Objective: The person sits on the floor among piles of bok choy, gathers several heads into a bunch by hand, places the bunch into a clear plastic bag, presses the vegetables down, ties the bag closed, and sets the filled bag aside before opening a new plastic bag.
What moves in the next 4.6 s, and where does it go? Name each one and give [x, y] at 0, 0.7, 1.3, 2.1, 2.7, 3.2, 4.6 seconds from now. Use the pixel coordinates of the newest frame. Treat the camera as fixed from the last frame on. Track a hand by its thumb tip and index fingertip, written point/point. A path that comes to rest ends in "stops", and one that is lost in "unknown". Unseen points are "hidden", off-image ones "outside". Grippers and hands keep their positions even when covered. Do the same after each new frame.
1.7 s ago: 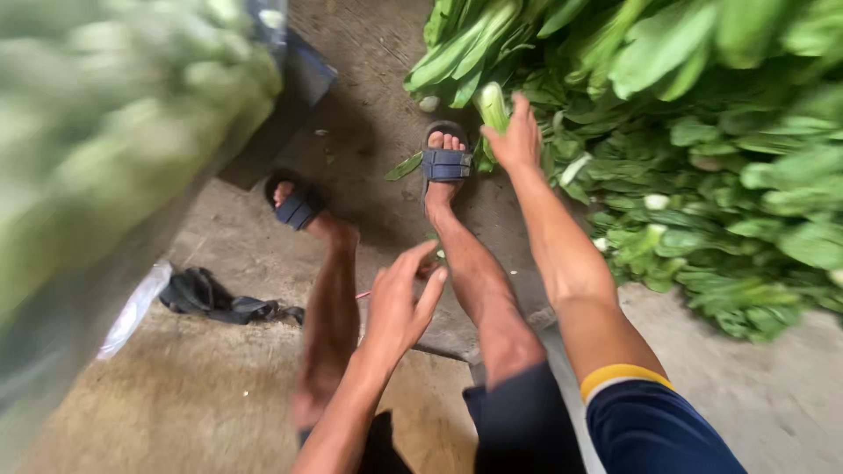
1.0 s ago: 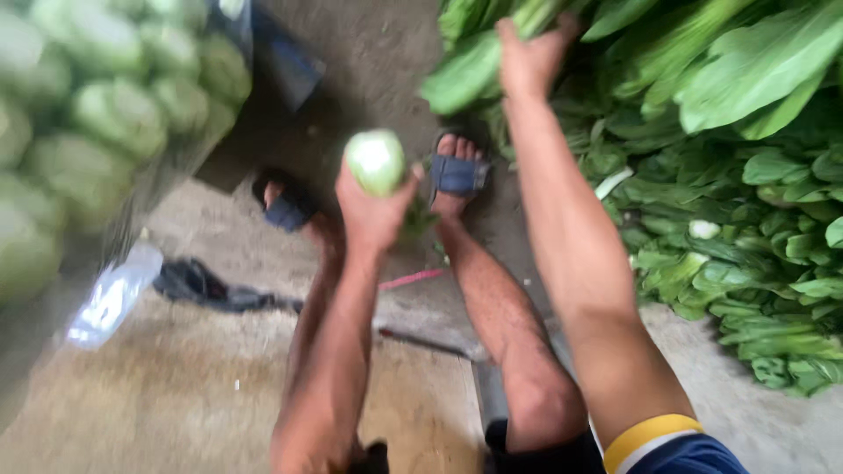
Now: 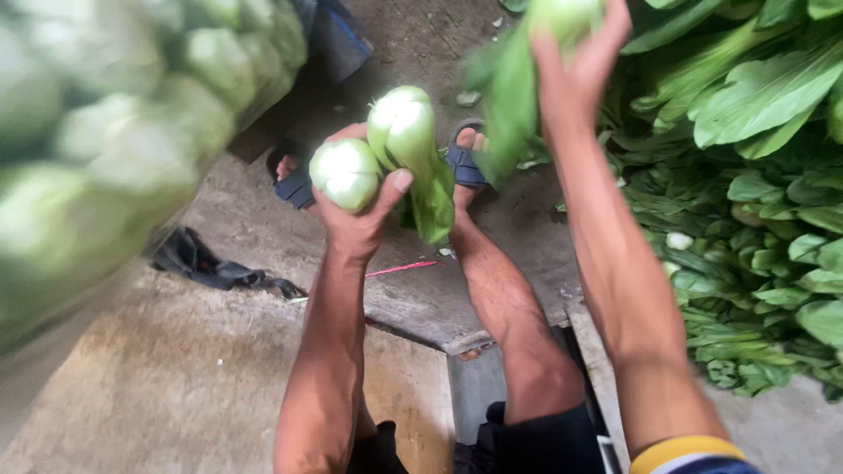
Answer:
clear plastic bag filled with bok choy: [119, 132] [119, 132] outside hidden hidden hidden hidden

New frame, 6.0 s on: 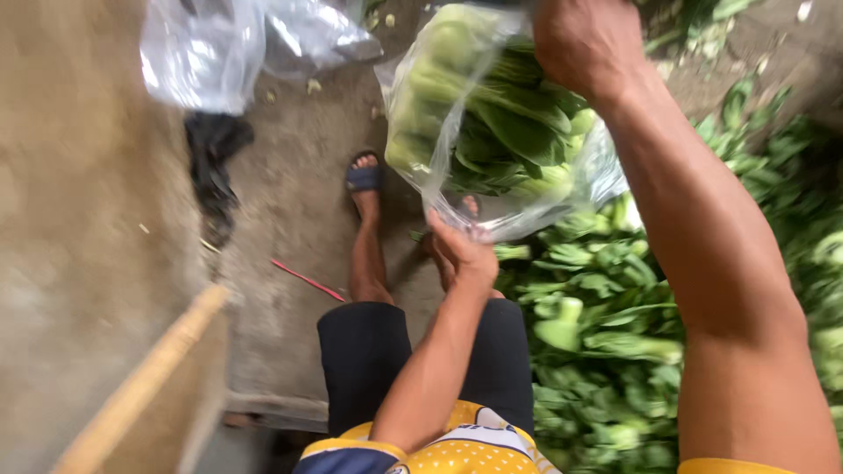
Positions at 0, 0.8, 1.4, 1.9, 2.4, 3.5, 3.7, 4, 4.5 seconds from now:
clear plastic bag filled with bok choy: [494, 118] [388, 304] [401, 290] [397, 291] [394, 289] [418, 293] [415, 315] [409, 322] [388, 327]
left hand: [435, 201]/[446, 192] [369, 322]/[349, 333] [417, 312]/[395, 299] [376, 323]/[366, 316] [346, 375]/[341, 380] [362, 358]/[359, 323] [356, 344]/[353, 330] [364, 347]/[356, 343] [345, 389]/[338, 390]

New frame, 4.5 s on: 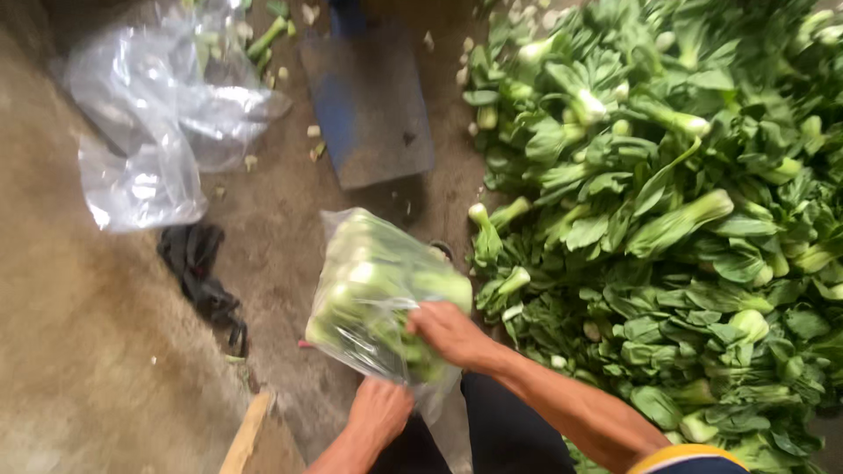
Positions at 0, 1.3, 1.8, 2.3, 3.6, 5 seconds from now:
clear plastic bag filled with bok choy: [386, 300] [369, 245] [370, 249] [371, 250] [369, 258] [371, 251]
left hand: [399, 405]/[394, 410] [380, 308]/[379, 318] [374, 311]/[370, 307] [379, 313]/[389, 308] [375, 330]/[376, 329] [334, 295]/[331, 280]
right hand: [412, 317]/[412, 333] [384, 303]/[369, 290] [372, 328]/[368, 315] [398, 299]/[401, 280] [376, 334]/[372, 306] [408, 294]/[417, 280]

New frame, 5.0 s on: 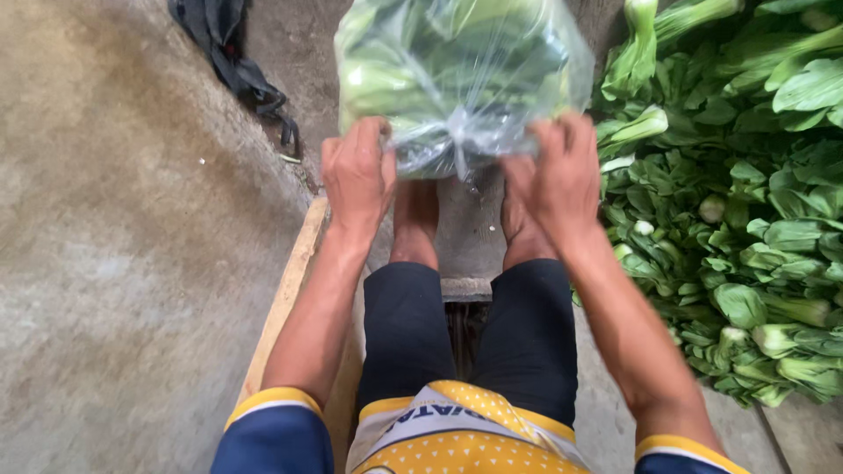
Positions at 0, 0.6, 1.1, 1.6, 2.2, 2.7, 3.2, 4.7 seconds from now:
clear plastic bag filled with bok choy: [461, 79] [456, 78] [453, 71] [450, 114] [463, 120] [445, 124] [433, 139] [434, 148]
left hand: [392, 147]/[388, 126] [389, 190]/[371, 180] [390, 188]/[377, 173] [402, 306]/[392, 305] [473, 303]/[463, 297] [439, 245]/[451, 248] [427, 241]/[427, 243] [395, 213]/[399, 216]
right hand: [508, 162]/[530, 147] [542, 154]/[567, 135] [559, 132]/[571, 121] [580, 249]/[573, 271] [481, 274]/[494, 277] [462, 250]/[439, 242] [442, 249]/[451, 236] [496, 215]/[493, 208]

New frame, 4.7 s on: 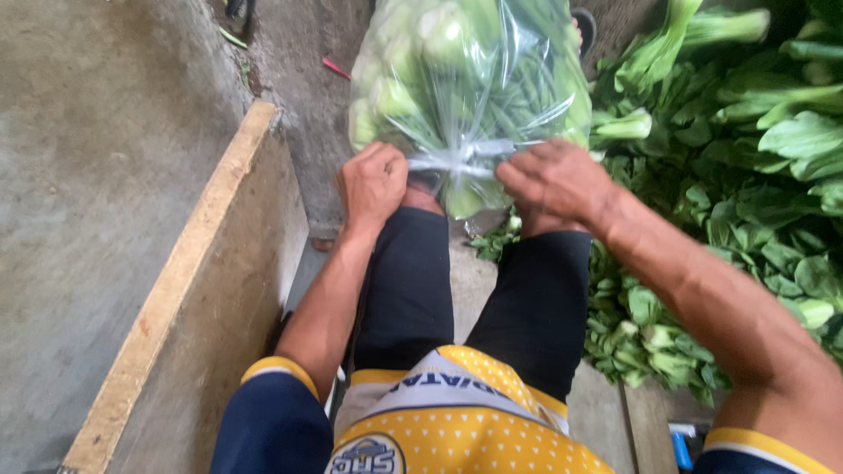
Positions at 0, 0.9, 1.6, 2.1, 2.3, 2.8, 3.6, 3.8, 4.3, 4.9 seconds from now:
clear plastic bag filled with bok choy: [468, 92] [470, 80] [464, 50] [432, 3] outside outside [477, 28] [487, 45] [482, 43] [488, 65]
left hand: [396, 156]/[399, 160] [445, 176]/[442, 163] [414, 137]/[408, 128] outside [416, 24]/outside [431, 39]/[448, 2] outside outside outside outside
right hand: [512, 189]/[514, 181] [455, 206]/[458, 177] [478, 199]/[497, 198] outside outside/[434, 13] [417, 13]/[446, 7] outside outside outside outside

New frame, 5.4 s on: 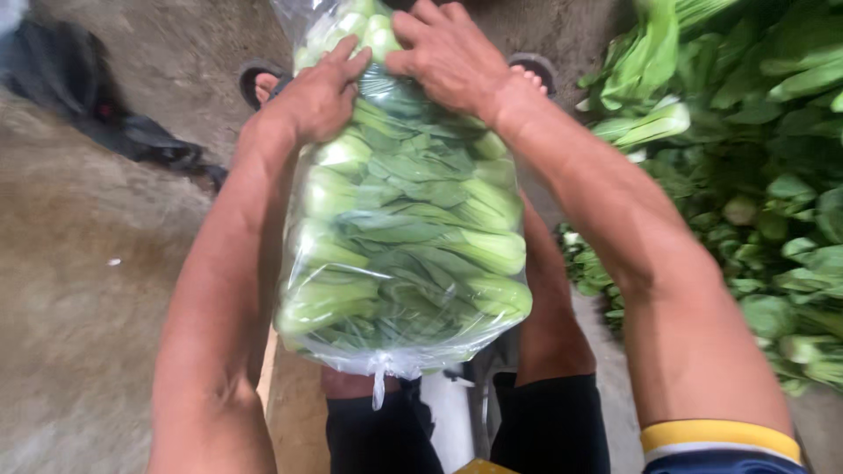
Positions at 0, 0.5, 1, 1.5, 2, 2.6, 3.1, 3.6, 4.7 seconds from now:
clear plastic bag filled with bok choy: [402, 198] [406, 191] [406, 198] [396, 197] [381, 203] [319, 180] [272, 171] [303, 183] [357, 202]
left hand: [353, 89]/[372, 48] [340, 85]/[363, 47] [332, 107]/[380, 79] [280, 171]/[276, 128] [462, 200]/[478, 168] [424, 151]/[435, 140] [408, 169]/[416, 145] [442, 161]/[434, 139] [327, 253]/[321, 205]
right hand: [416, 77]/[403, 78] [469, 110]/[428, 81] [497, 218]/[473, 217] [539, 230]/[536, 202] [477, 186]/[473, 168] [453, 162]/[461, 143] [407, 180]/[406, 173] [393, 276]/[402, 245] [422, 300]/[422, 273]

